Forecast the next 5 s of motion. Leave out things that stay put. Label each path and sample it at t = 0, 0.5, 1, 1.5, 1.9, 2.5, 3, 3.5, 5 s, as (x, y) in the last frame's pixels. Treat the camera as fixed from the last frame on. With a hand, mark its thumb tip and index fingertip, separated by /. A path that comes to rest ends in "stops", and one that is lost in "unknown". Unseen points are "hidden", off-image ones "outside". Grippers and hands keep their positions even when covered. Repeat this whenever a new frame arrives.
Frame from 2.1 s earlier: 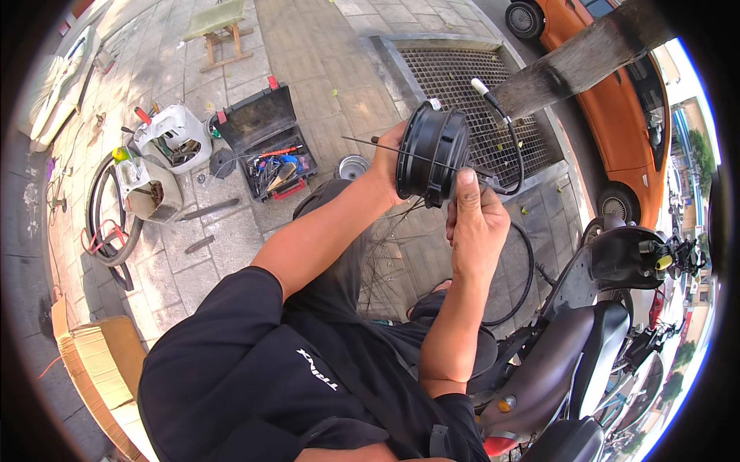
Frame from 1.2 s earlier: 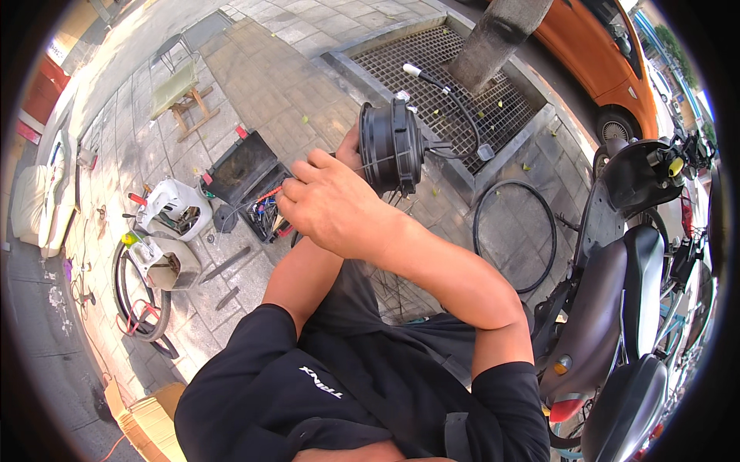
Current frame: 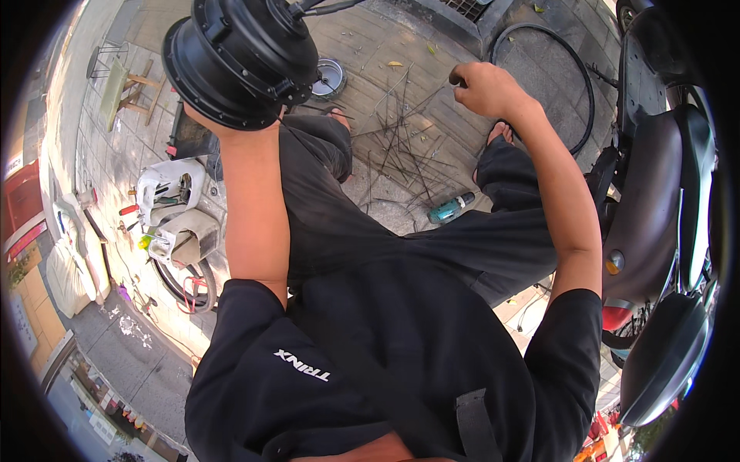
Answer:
black hub motor with cable: (240, 58) (228, 82) (248, 66) (282, 65) (298, 48) (298, 43) (302, 52) (302, 64) (306, 44)
thin black spoke: hidden hidden hidden hidden (544, 45) (451, 83) (386, 74) (336, 142) (176, 130)
left hand: (183, 51)/(206, 13) (211, 54)/(245, 25) (230, 50)/(275, 23) (251, 48)/(285, 11) (326, 15)/outside (334, 3)/outside (294, 3)/outside (253, 19)/outside (274, 4)/outside
right hand: (463, 90)/(460, 84) (429, 137)/(435, 140) (416, 112)/(420, 121) (475, 63)/(470, 64) (601, 88)/(577, 44) (452, 104)/(449, 43) (364, 84)/(360, 53) (438, 181)/(410, 108) (262, 86)/(232, 50)

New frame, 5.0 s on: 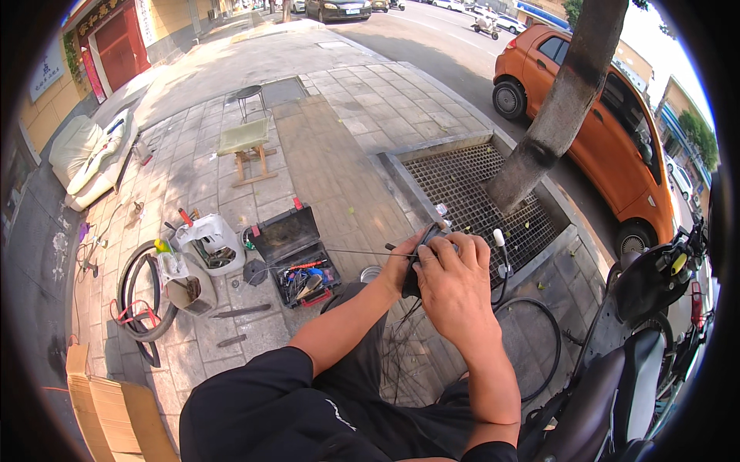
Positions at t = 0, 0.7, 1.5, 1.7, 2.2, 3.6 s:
black hub motor with cable: (417, 261) (409, 257) (399, 252) (371, 244) (368, 246) (419, 260)
thin black spoke: (372, 253) (360, 235) (387, 294) (351, 304) (362, 319) hidden
left hand: (420, 231)/(442, 227) (413, 224)/(438, 223) (370, 220)/(399, 209) (395, 247)/(395, 224) (372, 226)/(384, 222) (398, 228)/(419, 216)
right hand: (424, 272)/(426, 251) (393, 264)/(385, 243) (459, 332)/(454, 325) (460, 340)/(463, 342) (410, 366)/(409, 369) (479, 322)/(478, 319)

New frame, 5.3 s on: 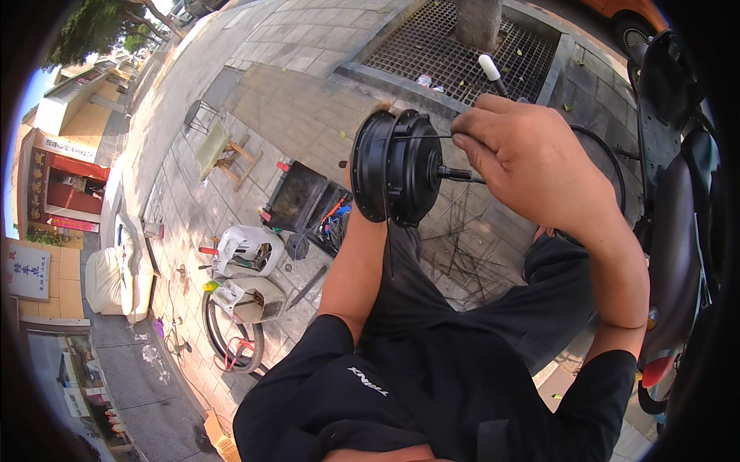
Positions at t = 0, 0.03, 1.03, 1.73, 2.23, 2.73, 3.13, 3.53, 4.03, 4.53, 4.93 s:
black hub motor with cable: (397, 167) (397, 168) (420, 167) (451, 168) (464, 176) (469, 183) (448, 159) (454, 155) (456, 156) (480, 163) (495, 149)
thin black spoke: (445, 136) (436, 138) (419, 133) (396, 119) (407, 103) (370, 116) (471, 202) (492, 223) (474, 218) hidden hidden
left hand: (356, 137)/(385, 102) (357, 137)/(387, 103) (381, 132)/(416, 105) (415, 127)/(443, 108) (436, 133)/(455, 117) (442, 135)/(460, 120) (415, 126)/(429, 106) (423, 130)/(424, 106) (424, 131)/(426, 106) (458, 139)/(453, 108) (474, 118)/(476, 103)
right hand: (477, 144)/(476, 138) (469, 146)/(469, 138) (472, 152)/(473, 126) (469, 123)/(467, 113) (416, 109)/(430, 97) (395, 124)/(393, 114) (500, 243)/(478, 236) (464, 219)/(479, 218) (511, 187)/(496, 188) (505, 133)/(471, 137) (522, 123)/(498, 119)

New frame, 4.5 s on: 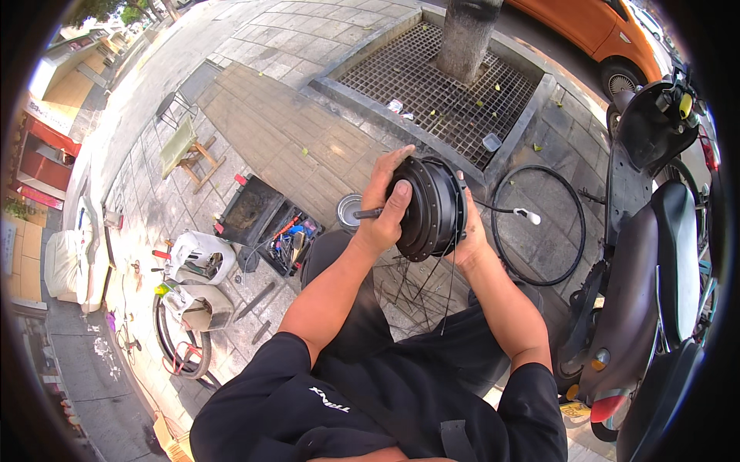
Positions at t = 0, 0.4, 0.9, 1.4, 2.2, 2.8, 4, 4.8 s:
black hub motor with cable: (430, 208) (449, 193) (472, 183) (475, 184) (482, 188) (484, 189) (471, 188) (454, 187)
left hand: (408, 185)/(410, 150) (430, 163)/(437, 144) (448, 149)/(474, 157) (454, 151)/(466, 150) (460, 155)/(466, 149) (462, 159)/(465, 153) (445, 152)/(465, 156) (433, 151)/(460, 158)
right hand: (462, 178)/(426, 177) (482, 168)/(457, 162) (502, 168)/(482, 155) (511, 169)/(484, 155) (512, 173)/(490, 157) (513, 173)/(491, 158) (506, 172)/(480, 158) (487, 168)/(472, 162)

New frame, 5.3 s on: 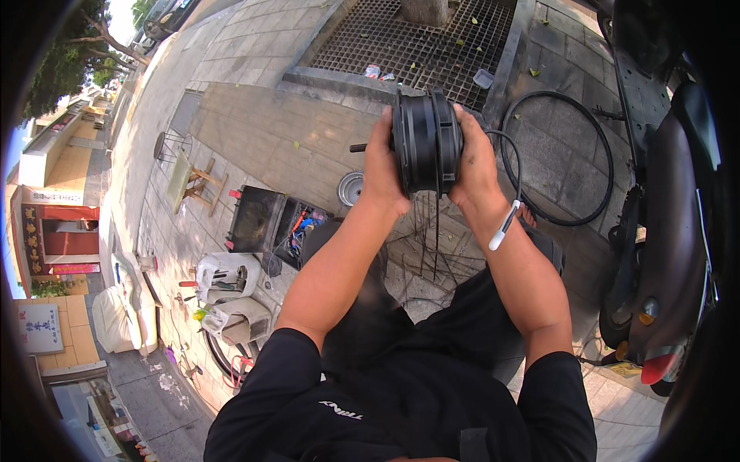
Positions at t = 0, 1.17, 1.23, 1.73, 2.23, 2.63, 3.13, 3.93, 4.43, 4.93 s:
black hub motor with cable: (425, 143) (435, 142) (437, 140) (448, 138) (453, 138) (454, 136) (453, 137) (441, 143) (430, 143) (424, 145)
left hand: (387, 113)/(418, 108) (393, 112)/(429, 110) (395, 113)/(429, 111) (403, 111)/(435, 111) (404, 113)/(437, 113) (407, 112)/(435, 111) (406, 111)/(436, 111) (396, 113)/(432, 110) (385, 115)/(423, 109) (381, 117)/(418, 107)
right hand: (459, 110)/(439, 109) (466, 112)/(440, 106) (468, 111)/(440, 107) (479, 115)/(444, 106) (481, 115)/(455, 108) (481, 115)/(453, 107) (482, 117)/(452, 109) (470, 110)/(446, 108) (467, 107)/(442, 100) (465, 106)/(442, 98)

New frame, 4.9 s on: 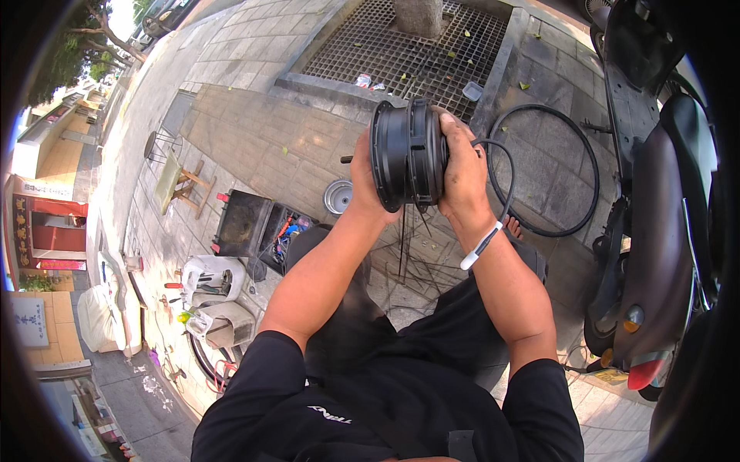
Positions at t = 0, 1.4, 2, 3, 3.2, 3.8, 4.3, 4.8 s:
black hub motor with cable: (408, 155) (424, 154) (421, 154) (421, 153) (434, 144) (422, 232) (416, 262) (397, 238)
left hand: (368, 127)/(403, 118) (384, 123)/(418, 121) (380, 124)/(417, 120) (377, 122)/(414, 119) (394, 136)/(417, 119) (388, 189)/(414, 216) (392, 206)/(413, 234) (366, 201)/(391, 212)
right hand: (450, 118)/(428, 110) (456, 121)/(431, 112) (453, 122)/(431, 115) (453, 118)/(431, 115) (462, 116)/(438, 114) (426, 187)/(413, 203) (406, 205)/(412, 230) (475, 154)/(472, 165)

